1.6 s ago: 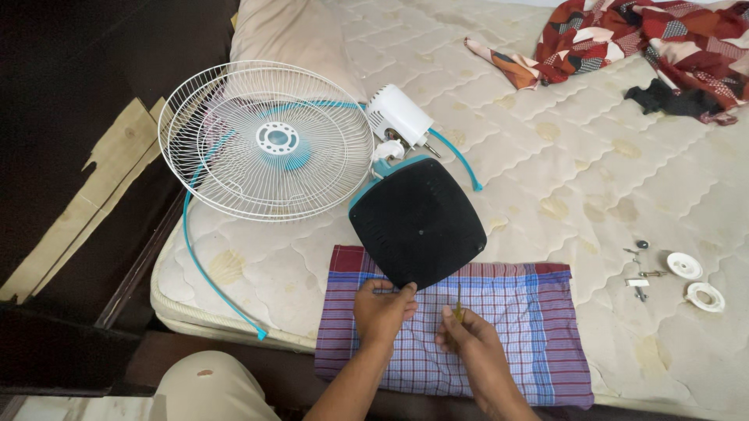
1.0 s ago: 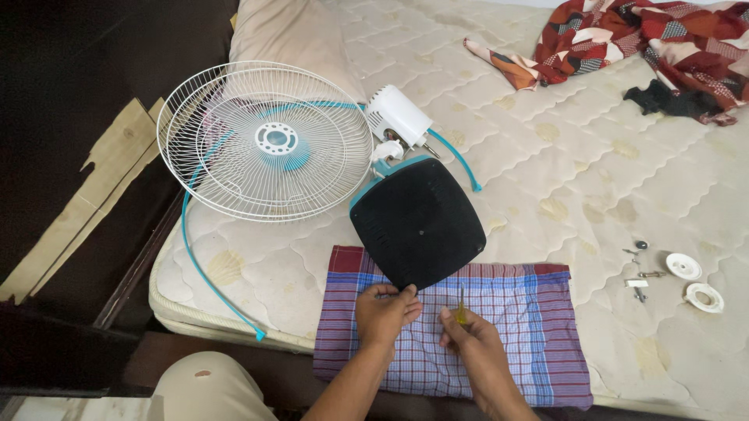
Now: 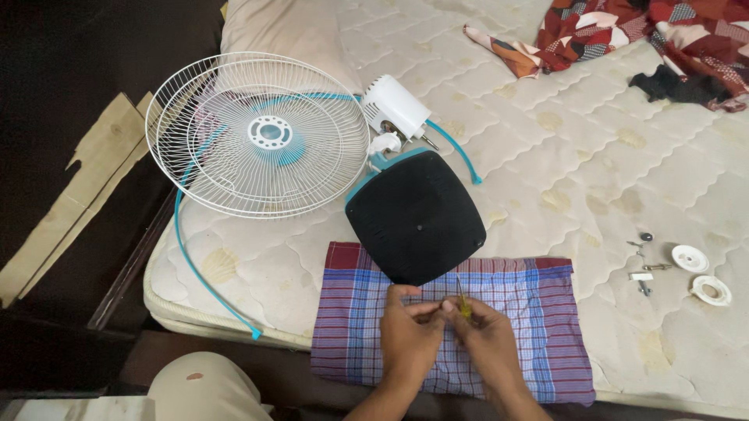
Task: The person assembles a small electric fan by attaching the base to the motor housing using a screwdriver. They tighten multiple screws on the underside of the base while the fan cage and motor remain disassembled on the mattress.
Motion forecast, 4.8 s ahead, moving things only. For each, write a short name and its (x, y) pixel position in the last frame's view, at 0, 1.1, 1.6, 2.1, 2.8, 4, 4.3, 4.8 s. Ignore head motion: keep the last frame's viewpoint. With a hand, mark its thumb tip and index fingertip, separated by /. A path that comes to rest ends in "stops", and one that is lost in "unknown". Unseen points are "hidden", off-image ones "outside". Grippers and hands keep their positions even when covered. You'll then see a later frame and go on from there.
fan base with black underside: (417, 218) (417, 218) (417, 218) (417, 218) (438, 231) (384, 236) (389, 235) (392, 235)
yellow screwdriver: (463, 305) (654, 266) (634, 260) (581, 231) (506, 260) (451, 301) (467, 305) (444, 310)
small black rubber foot: (441, 306) hidden hidden hidden (618, 268) stops
left hand: (446, 310)/(417, 292) (627, 269)/(634, 244) (619, 279)/(625, 266) (573, 238)/(564, 207) (408, 289)/(372, 264) (434, 300)/(444, 314) (424, 288)/(439, 299) (430, 287)/(437, 303)
right hand: (446, 308)/(440, 304) (646, 267)/(650, 260) (628, 269)/(635, 258) (570, 236)/(560, 233) (491, 255)/(502, 236) (447, 309)/(442, 292) (460, 316)/(452, 303) (441, 325)/(435, 319)

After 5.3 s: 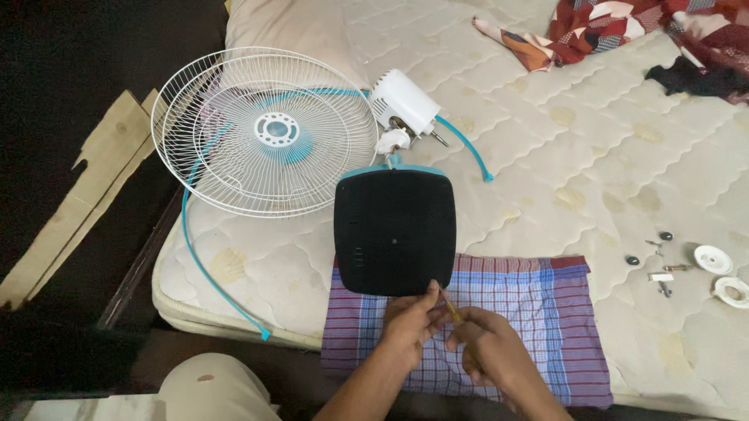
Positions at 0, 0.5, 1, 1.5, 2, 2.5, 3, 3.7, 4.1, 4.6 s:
fan base with black underside: (396, 232) (393, 229) (388, 225) (388, 224) (390, 225) (387, 225) (386, 223) (380, 223) stops
left hand: (436, 284)/(442, 298) (435, 282)/(442, 296) (429, 279)/(438, 294) (426, 279)/(437, 293) (427, 277)/(438, 295) (425, 276)/(438, 295) (424, 275)/(433, 293) (426, 276)/(432, 295) (427, 277)/(426, 297) (426, 278)/(425, 296)
right hand: (458, 325)/(449, 325) (457, 328)/(449, 327) (443, 316)/(437, 319) (446, 316)/(436, 316) (450, 313)/(431, 323) (460, 320)/(430, 317) (461, 324)/(436, 317) (461, 323)/(435, 310) (457, 323)/(432, 314) (455, 320)/(428, 314)

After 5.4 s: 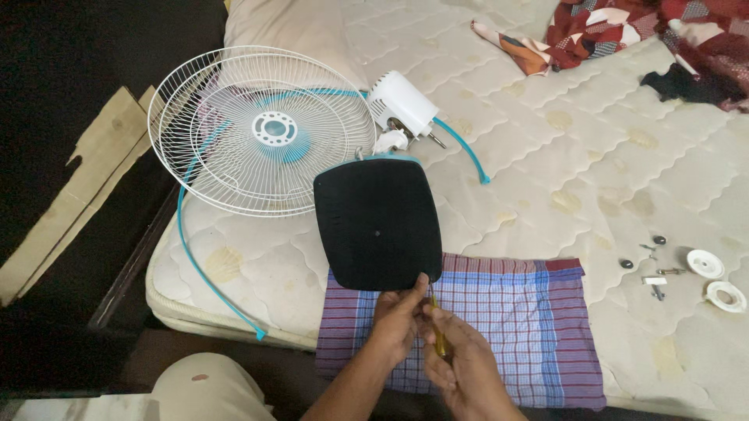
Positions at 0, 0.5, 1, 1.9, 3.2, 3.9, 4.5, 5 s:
fan base with black underside: (378, 225) (379, 224) (380, 223) (382, 223) (401, 221) (382, 214) (371, 214) (385, 216)
yellow screwdriver: (438, 320) (437, 318) (441, 315) (441, 308) (441, 310) (446, 306) (455, 307) (452, 311)
left hand: (424, 277)/(422, 297) (424, 275)/(422, 296) (425, 276)/(425, 295) (418, 271)/(438, 291) (417, 269)/(432, 288) (412, 265)/(424, 284) (410, 267)/(411, 290) (417, 268)/(412, 285)
right hand: (440, 314)/(423, 315) (434, 315)/(422, 326) (438, 319)/(432, 322) (443, 310)/(431, 310) (448, 325)/(435, 328) (446, 321)/(450, 316) (450, 317)/(459, 301) (445, 324)/(456, 306)

